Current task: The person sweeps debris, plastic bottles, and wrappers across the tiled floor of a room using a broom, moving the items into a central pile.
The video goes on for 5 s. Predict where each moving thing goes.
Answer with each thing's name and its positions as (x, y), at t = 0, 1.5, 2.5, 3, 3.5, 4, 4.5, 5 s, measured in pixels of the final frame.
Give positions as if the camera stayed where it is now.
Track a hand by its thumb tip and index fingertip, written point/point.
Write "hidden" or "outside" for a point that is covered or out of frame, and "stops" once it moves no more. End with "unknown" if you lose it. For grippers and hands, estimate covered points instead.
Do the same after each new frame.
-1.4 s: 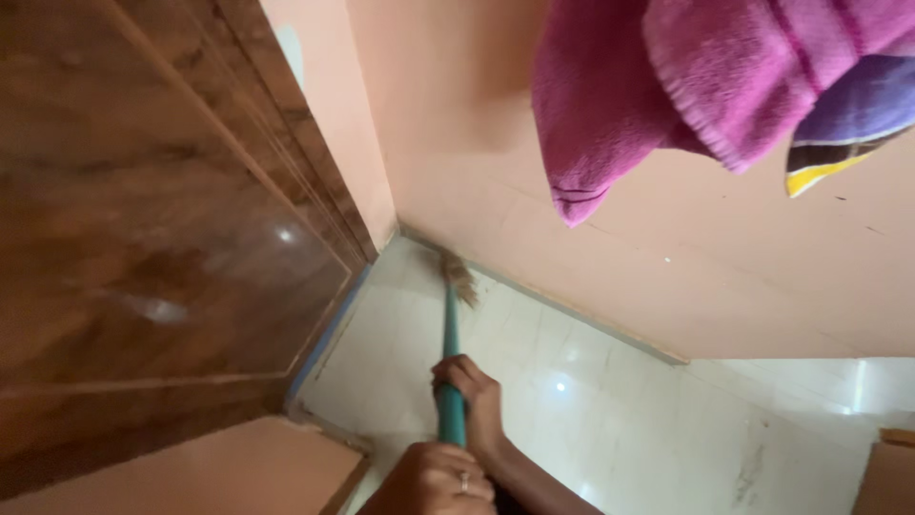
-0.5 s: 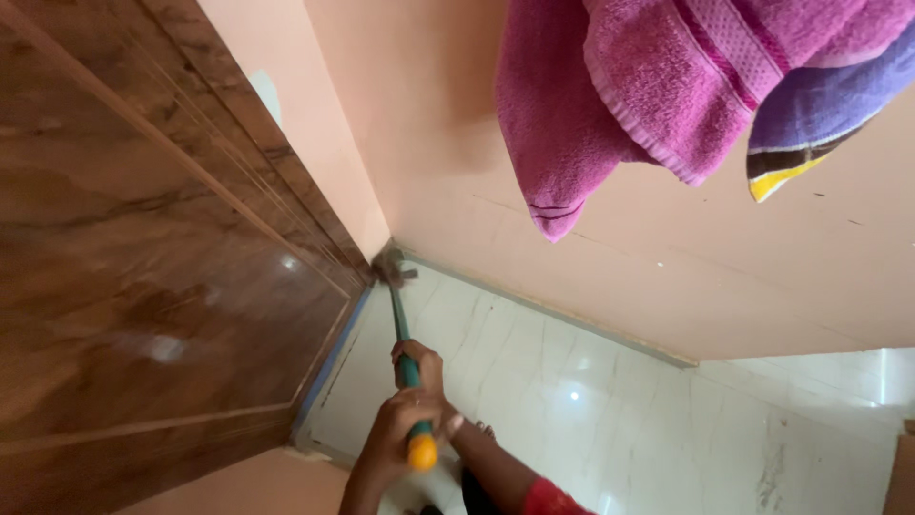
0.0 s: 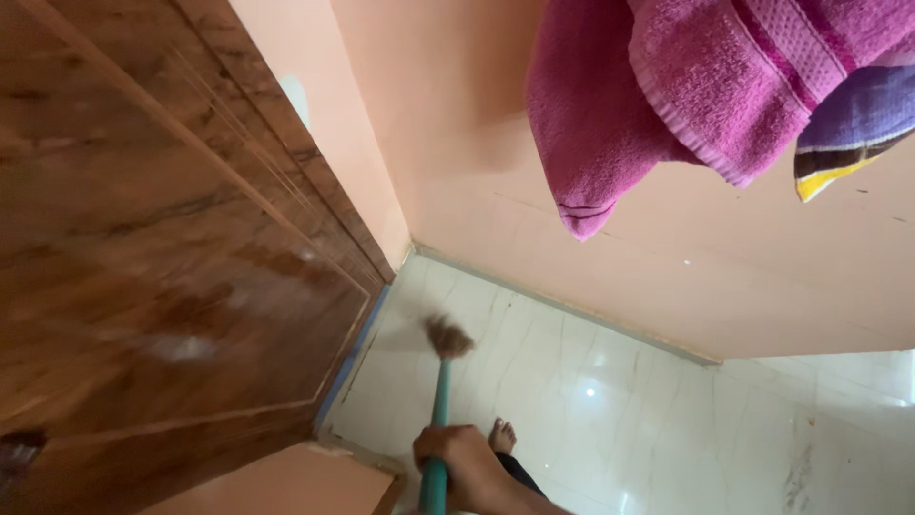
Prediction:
broom with teal handle and orange cap: (442, 401) (498, 348) (362, 228) (402, 268) (340, 179) (458, 245) (369, 290) (470, 319)
left hand: (472, 513)/(433, 509) (532, 452)/(508, 432) (376, 264)/(357, 261) (376, 260)/(358, 252) (336, 125)/(300, 134) (460, 213)/(445, 211) (359, 251)/(324, 234) (454, 325)/(445, 318)
right hand: (430, 476)/(424, 465) (491, 372)/(487, 358) (362, 240)/(365, 236) (410, 281)/(423, 267) (337, 216)/(347, 185) (471, 258)/(497, 233) (351, 301)/(366, 287) (456, 330)/(472, 327)

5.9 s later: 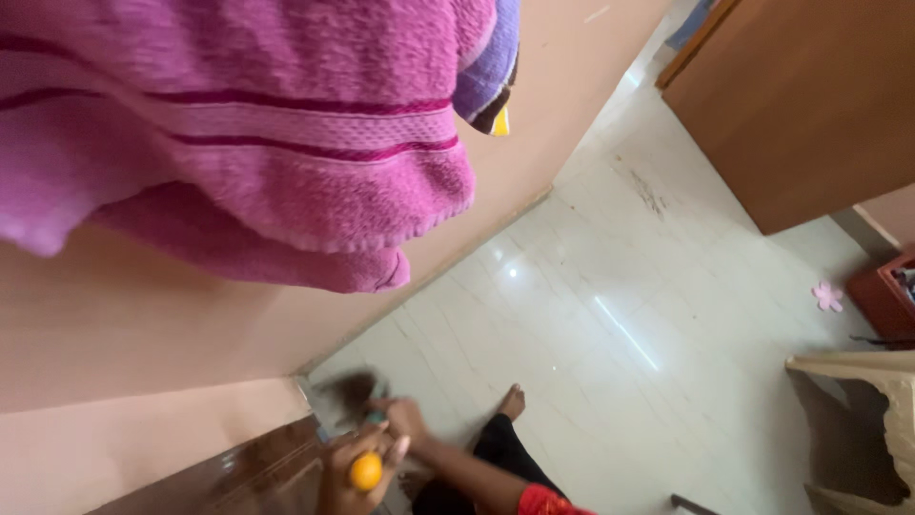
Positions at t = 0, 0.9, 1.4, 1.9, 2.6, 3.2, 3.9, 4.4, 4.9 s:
broom with teal handle and orange cap: (376, 415) (499, 345) (613, 249) (647, 285) (608, 289) (562, 291) (703, 226) (723, 359) (771, 152)
left hand: (411, 435)/(395, 445) (566, 327)/(537, 327) (650, 311)/(619, 305) (558, 176)/(540, 179) (598, 318)/(590, 299) (585, 284)/(570, 261) (691, 289)/(690, 280) (754, 350)/(740, 337) (810, 187)/(822, 184)
right hand: (374, 416)/(368, 406) (467, 384)/(469, 354) (576, 276)/(580, 262) (592, 281)/(609, 269) (572, 298)/(581, 294) (538, 301)/(542, 300) (656, 249)/(668, 242) (692, 369)/(691, 366) (722, 183)/(725, 172)

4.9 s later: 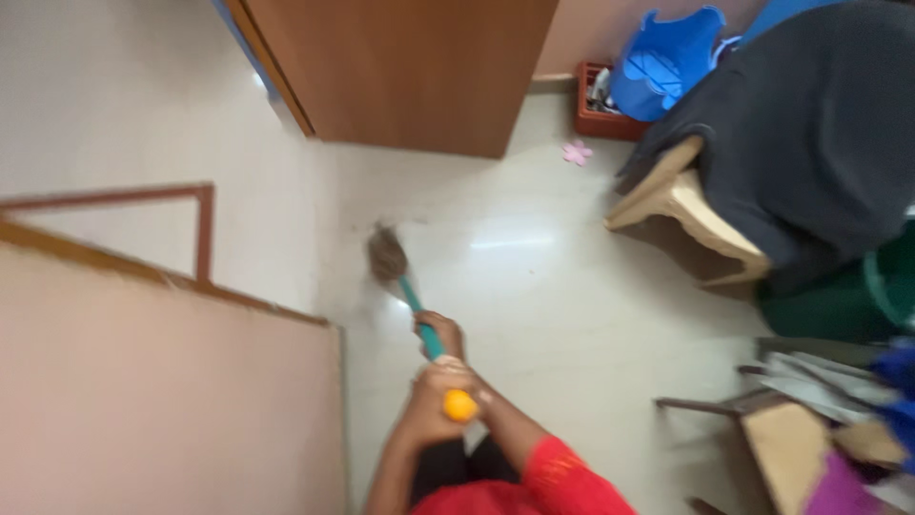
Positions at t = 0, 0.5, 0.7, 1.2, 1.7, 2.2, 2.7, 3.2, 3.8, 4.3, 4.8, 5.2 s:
broom with teal handle and orange cap: (420, 318) (650, 335) (668, 341) (591, 220) (627, 167) (803, 297) (716, 278) (656, 154) outside (914, 312) (762, 257) (624, 172)
left hand: (476, 409)/(481, 396) (644, 445)/(652, 438) (677, 349)/(664, 340) (626, 237)/(613, 244) (797, 246)/(779, 231) (835, 348)/(845, 339) (708, 288)/(720, 280) (745, 182)/(776, 182) outside (879, 307)/(897, 305) (741, 246)/(753, 242) (666, 206)/(675, 198)
right hand: (423, 328)/(414, 319) (631, 359)/(633, 353) (641, 345)/(654, 344) (567, 241)/(560, 239) (594, 210)/(599, 206) (753, 331)/(758, 324) (685, 301)/(680, 288) (607, 194)/(611, 188) (873, 260)/(883, 253) (882, 322)/(884, 318) (710, 271)/(717, 267) (581, 201)/(585, 198)

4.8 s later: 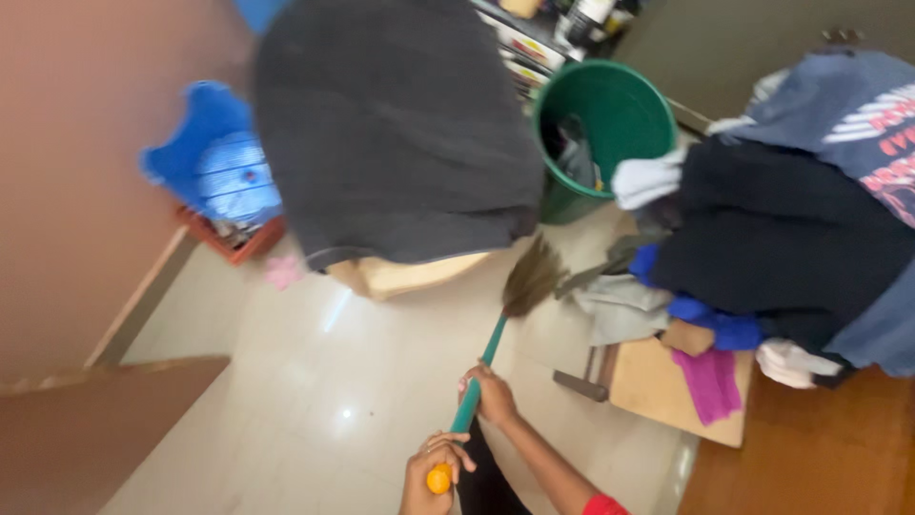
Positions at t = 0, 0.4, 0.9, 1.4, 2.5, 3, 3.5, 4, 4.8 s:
broom with teal handle and orange cap: (482, 369) outside outside outside (94, 424) (128, 318) (174, 278) (44, 387) (144, 300)
left hand: (447, 470)/(448, 473) outside outside outside (153, 508)/(150, 487) (125, 428)/(119, 420) (145, 349)/(127, 345) (20, 451)/outside (52, 414)/(23, 424)
right hand: (466, 383)/(467, 370) outside outside outside (160, 405)/(164, 397) (199, 313)/(208, 311) (220, 275)/(223, 268) (113, 386)/(104, 384) (213, 303)/(203, 301)

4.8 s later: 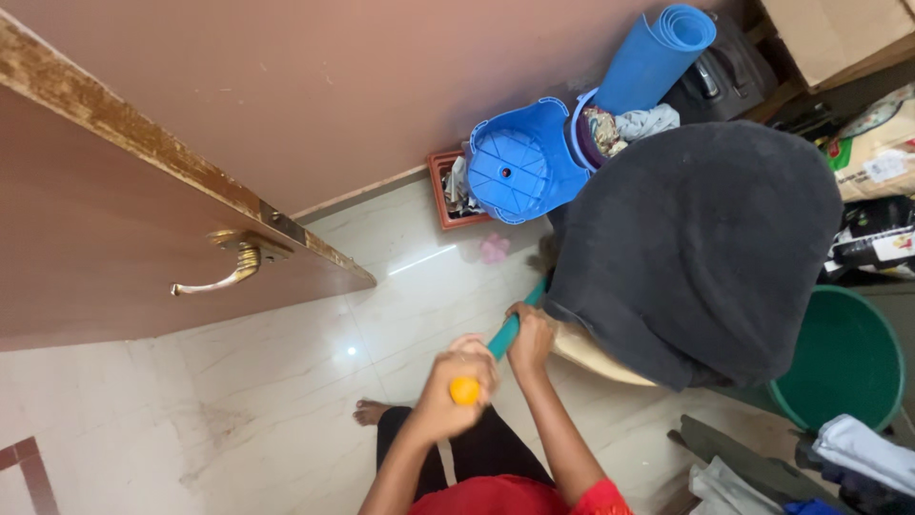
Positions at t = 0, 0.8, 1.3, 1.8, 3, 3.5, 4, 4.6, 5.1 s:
broom with teal handle and orange cap: (520, 315) (398, 343) (446, 323) (465, 303) (423, 285) (410, 326) (377, 372) (335, 446) (344, 360)
brown and white door with metal handle: (129, 215) (129, 215) (129, 215) (49, 191) outside stops
left hand: (481, 393)/(477, 397) (413, 401)/(417, 393) (446, 429)/(448, 425) (311, 234)/(291, 198) (420, 334)/(411, 320) (398, 357)/(421, 357) (491, 451)/(457, 376) (414, 494)/(423, 471) (386, 487)/(377, 461)
right hand: (515, 320)/(510, 313) (390, 337)/(386, 335) (434, 325)/(438, 318) (466, 317)/(461, 317) (417, 301)/(406, 292) (398, 340)/(407, 335) (449, 411)/(417, 402) (360, 437)/(352, 411) (366, 350)/(371, 331)

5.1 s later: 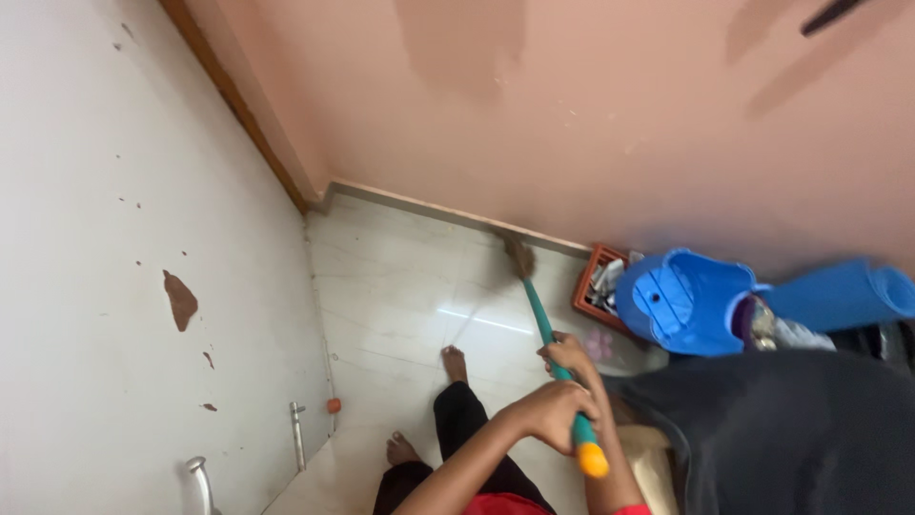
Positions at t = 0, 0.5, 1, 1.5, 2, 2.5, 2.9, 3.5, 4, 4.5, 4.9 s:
broom with teal handle and orange cap: (550, 343) (473, 262) (454, 252) (419, 239) (425, 245) (427, 245) (492, 265) (492, 246) (494, 241) (471, 249) (423, 245)
left hand: (591, 458)/(586, 434) (541, 330)/(546, 274) (409, 285)/(395, 255) (398, 294)/(391, 264) (391, 299)/(388, 269) (399, 295)/(401, 265) (418, 300)/(420, 269) (414, 296)/(416, 266) (401, 318)/(400, 289) (392, 326)/(389, 295) (391, 332)/(388, 305)
right hand: (538, 350)/(542, 339) (473, 272)/(463, 256) (451, 259)/(441, 248) (431, 254)/(417, 237) (426, 257)/(418, 236) (428, 254)/(417, 234) (517, 282)/(500, 261) (522, 265)/(508, 245) (511, 255)/(493, 235) (496, 261)/(475, 244) (430, 259)/(421, 246)

